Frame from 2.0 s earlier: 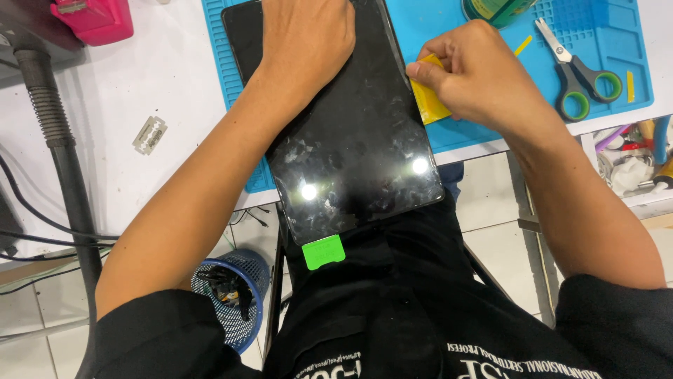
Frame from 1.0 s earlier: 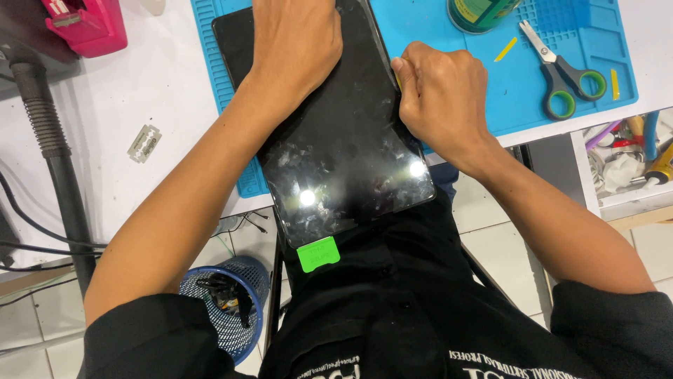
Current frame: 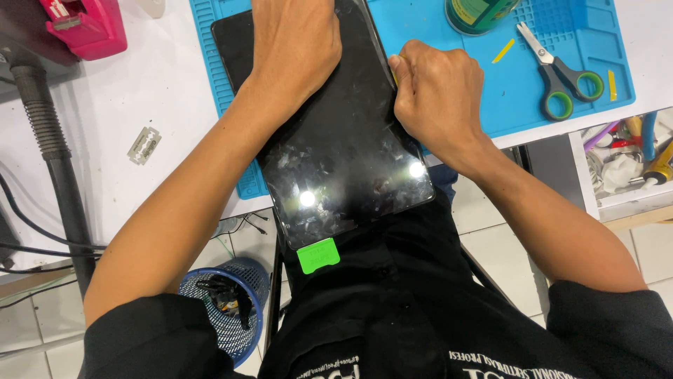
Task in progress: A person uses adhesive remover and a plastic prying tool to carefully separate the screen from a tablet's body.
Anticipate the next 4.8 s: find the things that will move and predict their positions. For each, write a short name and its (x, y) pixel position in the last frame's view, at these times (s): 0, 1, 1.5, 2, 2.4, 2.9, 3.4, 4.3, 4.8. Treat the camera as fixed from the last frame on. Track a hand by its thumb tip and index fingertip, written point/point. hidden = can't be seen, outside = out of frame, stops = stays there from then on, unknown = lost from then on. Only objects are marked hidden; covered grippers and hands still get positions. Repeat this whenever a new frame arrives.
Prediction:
yellow plastic card: hidden (407, 93) (407, 90) (486, 97) (494, 117) (495, 89) (462, 90) stops
left hand: (302, 9)/(318, 11) (305, 11)/outside (307, 15)/outside unknown
right hand: (400, 60)/(422, 89) (396, 74)/(418, 92) (412, 65)/(420, 89) (469, 68)/(470, 87) (483, 90)/(473, 107) (468, 73)/(486, 85) (488, 84)/(509, 74) (429, 190)/(413, 198) (429, 193)/(417, 198)

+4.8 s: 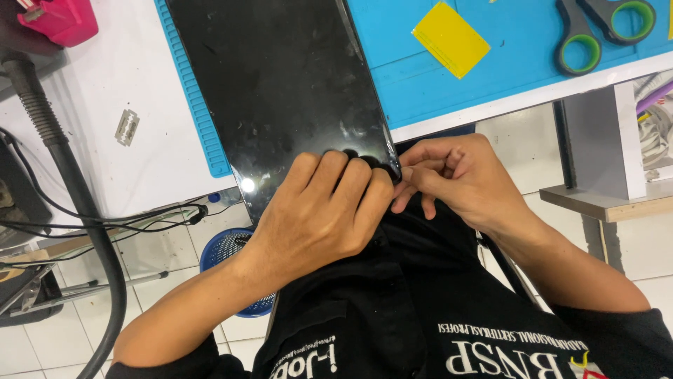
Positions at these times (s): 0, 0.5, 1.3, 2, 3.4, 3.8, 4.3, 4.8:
yellow plastic card: (451, 39) (451, 39) (433, 26) (446, 50) (455, 53) (451, 55) (454, 80) (459, 85)
scissors with grey and green handles: (594, 21) (594, 21) (594, 21) (581, 11) (494, 142) (489, 133) (495, 132) (501, 145)
left hand: (385, 171)/(361, 190) (394, 188)/(381, 201) (363, 134)/(332, 154) (429, 53)/(424, 66) (434, 68)/(421, 78) (433, 60)/(423, 75) (440, 89)/(427, 102) (444, 89)/(435, 98)
right hand: (406, 170)/(391, 177) (409, 173)/(393, 178) (473, 33)/(465, 59) (581, 49)/outside (461, 205)/(454, 122) (448, 176)/(454, 120) (450, 181)/(459, 134) (491, 216)/(459, 117)

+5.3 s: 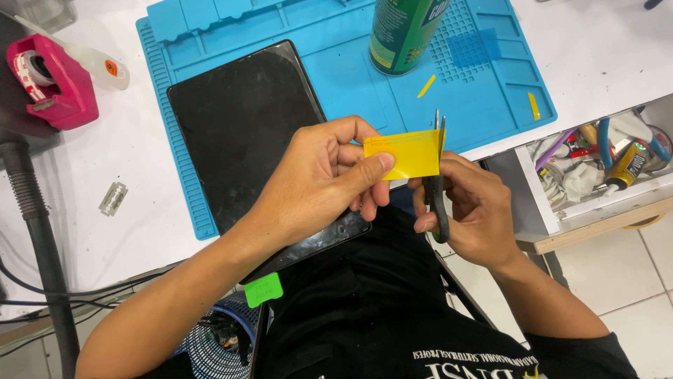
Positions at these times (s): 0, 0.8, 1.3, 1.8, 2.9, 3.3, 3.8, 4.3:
yellow plastic card: (402, 155) (375, 138) (413, 134) (396, 200) (391, 194) (372, 157) (370, 155) (363, 153)
scissors with grey and green handles: (437, 181) (471, 91) (434, 109) stops
thin yellow plastic offcut: (442, 137) (420, 136) (420, 136) (420, 136) (420, 136) hidden hidden hidden
left hand: (392, 158)/(388, 166) (355, 137)/(360, 151) (368, 161)/(383, 164) (348, 198)/(351, 207) (361, 229)/(343, 250) (370, 238)/(343, 259) (360, 238)/(342, 258) (363, 235)/(340, 260)
right hand: (416, 226)/(411, 178) (480, 127)/(492, 79) (414, 131)/(429, 124) (379, 197)/(384, 203) (374, 192)/(375, 186) (364, 137)/(382, 147) (351, 143)/(367, 153) (347, 139)/(365, 150)

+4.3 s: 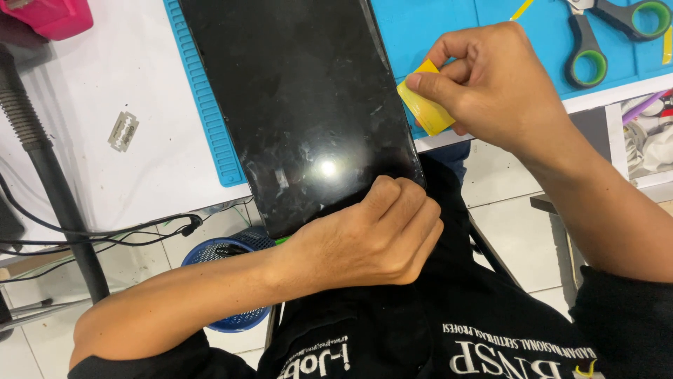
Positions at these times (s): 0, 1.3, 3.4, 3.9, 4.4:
yellow plastic card: (426, 99) (415, 81) (419, 87) (416, 80) (409, 72)
left hand: (428, 210)/(393, 234) (442, 213)/(393, 235) unknown
right hand: (408, 79)/(429, 96) (404, 58)/(416, 77) (393, 67)/(404, 83) (394, 60)/(405, 79) (389, 48)/(400, 62)

